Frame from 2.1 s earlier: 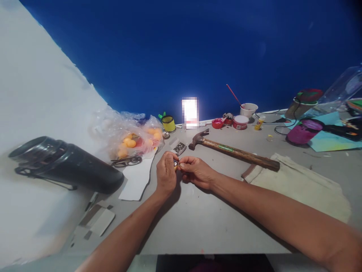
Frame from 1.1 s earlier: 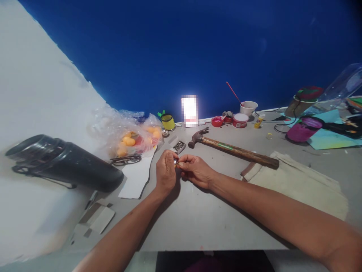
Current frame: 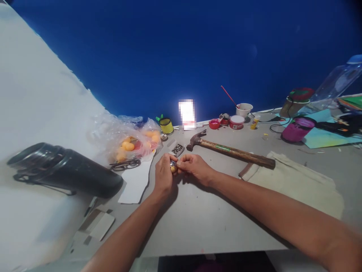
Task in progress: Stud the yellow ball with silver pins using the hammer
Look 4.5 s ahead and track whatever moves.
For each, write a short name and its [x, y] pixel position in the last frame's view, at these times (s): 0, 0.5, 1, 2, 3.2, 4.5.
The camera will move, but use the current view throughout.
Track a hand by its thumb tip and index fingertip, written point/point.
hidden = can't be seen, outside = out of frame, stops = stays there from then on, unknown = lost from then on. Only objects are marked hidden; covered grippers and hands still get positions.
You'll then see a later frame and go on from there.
yellow ball with silver studs: [174, 168] [170, 166] [168, 167] [170, 166] [163, 163] [167, 163]
claw hammer with wooden handle: [230, 152] [230, 152] [203, 150] [231, 152] stops
left hand: [171, 153]/[176, 162] [168, 153]/[174, 160] [167, 156]/[171, 160] [162, 148]/[174, 162] [157, 148]/[165, 159] [162, 147]/[169, 159]
right hand: [174, 162]/[180, 166] [205, 147]/[208, 144] [186, 155]/[184, 153] [206, 144]/[206, 142] [174, 155]/[172, 151] [172, 147]/[173, 147]

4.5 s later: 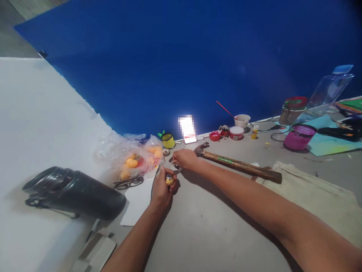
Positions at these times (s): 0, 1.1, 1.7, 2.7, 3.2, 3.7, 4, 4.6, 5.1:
yellow ball with silver studs: [169, 180] [177, 182] [176, 180] [176, 182] [176, 183] [177, 182] [177, 181] [177, 180] [177, 178]
left hand: [164, 164]/[172, 175] [171, 166]/[180, 177] [174, 168]/[180, 174] [172, 169]/[180, 179] [172, 171]/[180, 182] [172, 172]/[180, 182] [173, 171]/[178, 181] [172, 170]/[177, 180] [172, 170]/[177, 177]
right hand: [174, 162]/[175, 162] [184, 178]/[185, 177] [183, 178]/[186, 178] [177, 184]/[182, 184] [177, 185]/[182, 186] [177, 185]/[182, 185] [176, 185]/[182, 185] [175, 184]/[181, 185] [174, 181]/[181, 182]

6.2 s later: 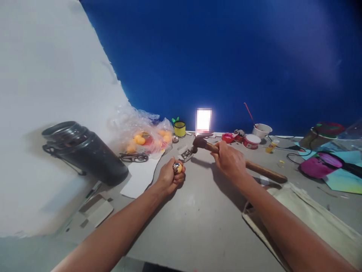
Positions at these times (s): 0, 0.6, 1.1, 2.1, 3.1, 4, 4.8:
yellow ball with silver studs: [178, 168] [176, 168] [176, 166] [186, 168] [188, 167] [192, 166] [192, 167]
claw hammer with wooden handle: [238, 159] [220, 159] [220, 158] [243, 172] stops
small silver pin: hidden hidden hidden [181, 175] hidden [198, 162] [201, 159]
left hand: [175, 157]/[180, 165] [175, 159]/[177, 164] [178, 156]/[179, 162] [179, 156]/[190, 160] [182, 159]/[191, 163] [191, 162]/[194, 161] [192, 168]/[194, 159]
right hand: [214, 153]/[217, 149] [202, 157]/[198, 155] [200, 157]/[197, 150] [210, 156]/[209, 154] [189, 177]/[187, 180] [200, 164]/[200, 165] [200, 158]/[203, 161]

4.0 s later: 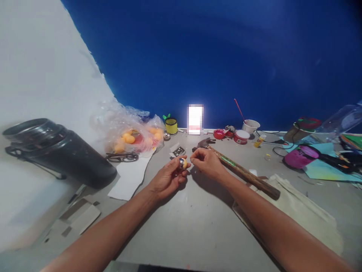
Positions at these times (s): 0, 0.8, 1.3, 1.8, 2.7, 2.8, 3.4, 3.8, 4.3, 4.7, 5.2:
yellow ball with silver studs: [183, 164] [184, 165] [183, 163] [182, 164] [180, 167] [180, 167] [181, 167] [181, 167] [178, 166] [174, 165] [173, 166]
claw hammer with wooden handle: [235, 168] [235, 168] [235, 168] [235, 168] [235, 168] [235, 168] [235, 168] [235, 168] [235, 165] [214, 151] [217, 157]
small silver pin: [190, 159] [192, 156] [188, 160] [185, 163] [183, 166] [183, 166] [183, 166] [183, 166] hidden hidden hidden
left hand: [182, 160]/[186, 158] [184, 166]/[186, 157] [182, 160]/[185, 162] [182, 159]/[185, 166] [180, 159]/[183, 170] [181, 159]/[183, 171] [179, 160]/[182, 169] [180, 160]/[183, 169] [174, 157]/[183, 163] [170, 157]/[180, 163] [168, 157]/[178, 163]
right hand: [192, 161]/[192, 162] [191, 156]/[195, 159] [188, 162]/[189, 162] [183, 166]/[186, 166] [183, 170]/[185, 169] [183, 170]/[185, 170] [184, 170]/[184, 171] [182, 170]/[185, 170] [208, 154]/[214, 151] [198, 150]/[198, 146] [194, 155]/[194, 155]

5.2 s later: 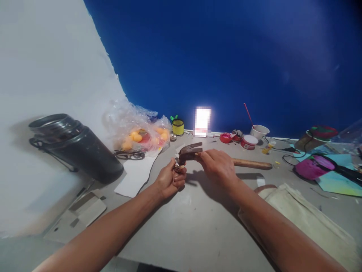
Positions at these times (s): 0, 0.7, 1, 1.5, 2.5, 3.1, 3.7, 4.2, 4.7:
yellow ball with silver studs: [178, 166] [180, 165] [179, 165] [181, 165] [190, 166] [188, 169] stops
claw hammer with wooden handle: [225, 160] [246, 169] stops
small silver pin: hidden [185, 174] hidden hidden [196, 162] [193, 168] stops
left hand: [174, 157]/[184, 163] [175, 156]/[186, 162] [177, 157]/[184, 161] [180, 157]/[185, 160] [196, 170]/[194, 162] [195, 176]/[194, 165] [197, 177]/[195, 169] [197, 176]/[195, 169] [194, 174]/[193, 168]
right hand: [200, 156]/[200, 157] [218, 152]/[218, 149] [187, 176]/[188, 176] [185, 176]/[186, 180] [196, 164]/[197, 165] [193, 170]/[194, 171] [192, 171]/[196, 172] [191, 171]/[195, 173] [190, 169]/[193, 173]

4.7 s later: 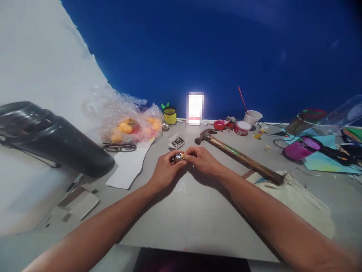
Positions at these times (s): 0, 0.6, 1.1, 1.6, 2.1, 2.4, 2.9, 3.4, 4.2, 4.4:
yellow ball with silver studs: [179, 158] [182, 156] [180, 157] [173, 157] [174, 152] [173, 153] [180, 156] [184, 159] [188, 160] [187, 161]
claw hammer with wooden handle: [238, 155] [238, 155] [238, 156] [220, 145] [220, 142] [220, 141] [237, 149] [238, 153] stops
left hand: [187, 162]/[186, 156] [190, 161]/[188, 154] [188, 163]/[184, 153] [182, 159]/[179, 154] [183, 158]/[180, 154] [182, 159]/[180, 151] [186, 160]/[187, 152] [191, 168]/[190, 155] [193, 167]/[193, 159] [192, 165]/[194, 158]
right hand: [183, 158]/[186, 161] [187, 151]/[185, 152] [212, 143]/[216, 141] [194, 143]/[193, 136] [197, 140]/[194, 136] [199, 138]/[198, 132] [212, 137]/[213, 132] [213, 141]/[215, 140] [212, 143]/[215, 139] [201, 145]/[197, 136]

